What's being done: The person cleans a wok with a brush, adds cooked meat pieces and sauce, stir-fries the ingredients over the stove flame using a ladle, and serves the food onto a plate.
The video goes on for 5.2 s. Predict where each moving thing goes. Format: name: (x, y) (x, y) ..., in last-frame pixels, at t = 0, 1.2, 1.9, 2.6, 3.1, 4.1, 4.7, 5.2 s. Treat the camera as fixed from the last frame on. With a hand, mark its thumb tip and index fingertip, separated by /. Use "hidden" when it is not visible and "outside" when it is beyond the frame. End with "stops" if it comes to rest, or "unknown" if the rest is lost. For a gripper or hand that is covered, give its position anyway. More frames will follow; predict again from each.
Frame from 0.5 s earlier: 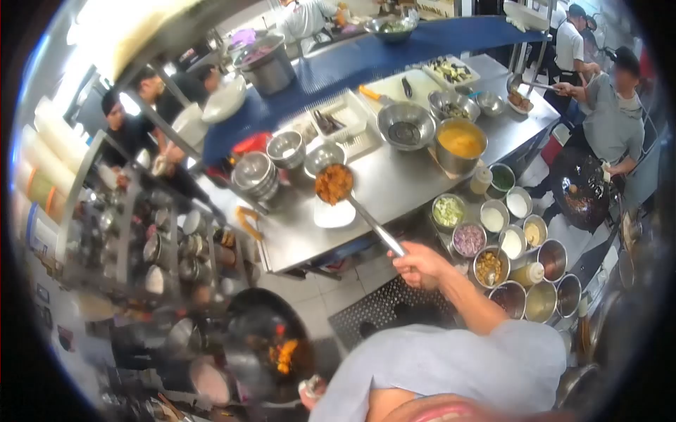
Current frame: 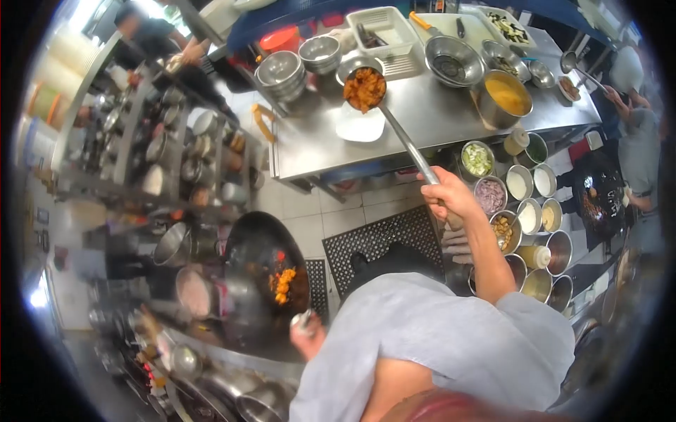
black wok: (266, 287) (277, 276) (273, 272) (252, 271) (287, 272) (276, 265) (286, 296) (283, 298)
long-handled metal ladle: (397, 129) (396, 138) (293, 236) (266, 237) (287, 287) (258, 294) (370, 155) (381, 145)
white cloth: (303, 321) (309, 321) (298, 314) (297, 322) (307, 321) (300, 319) (289, 320) (283, 322)
left hand: (297, 320)/(303, 316) (314, 316)/(311, 312) (295, 310)/(296, 308) (296, 315)/(292, 311) (305, 317)/(307, 312) (299, 317)/(298, 314) (297, 314)/(299, 320) (291, 318)/(293, 321)
right hand: (424, 191)/(422, 180) (420, 206)/(419, 191) (358, 280)/(350, 270) (321, 268)/(315, 254) (315, 285)/(314, 287) (313, 299)/(304, 301) (405, 234)/(400, 209) (408, 210)/(410, 189)

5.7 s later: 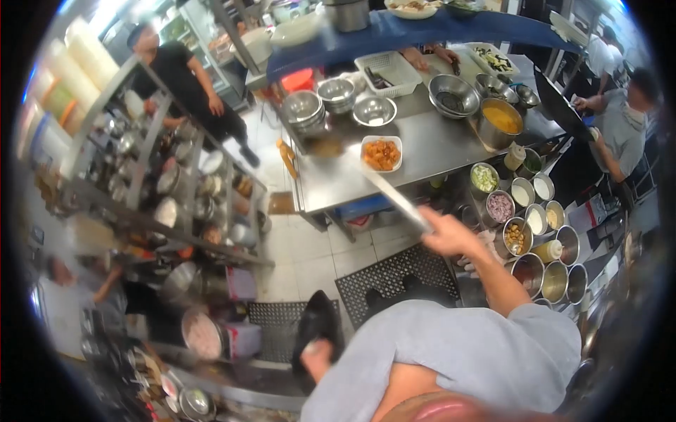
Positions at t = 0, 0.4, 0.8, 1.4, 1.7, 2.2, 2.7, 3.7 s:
black wok: (317, 335) (309, 307) (284, 308) outside outside outside stops
long-handled metal ladle: (374, 179) (313, 311) (289, 242) (274, 272) (286, 316) outside outside outside
white cloth: (313, 348) (307, 337) (313, 342) outside outside outside (442, 390) (444, 386)
left hand: (320, 342)/(324, 346) (317, 330)/(321, 334) (322, 331)/(314, 335) outside outside outside (441, 380)/(440, 395) (404, 338)/(415, 336)
right hand: (425, 238)/(416, 213) (368, 309)/(353, 303) (358, 256)/(337, 247) (346, 250)/(325, 249) (350, 276)/(330, 278) outside outside outside

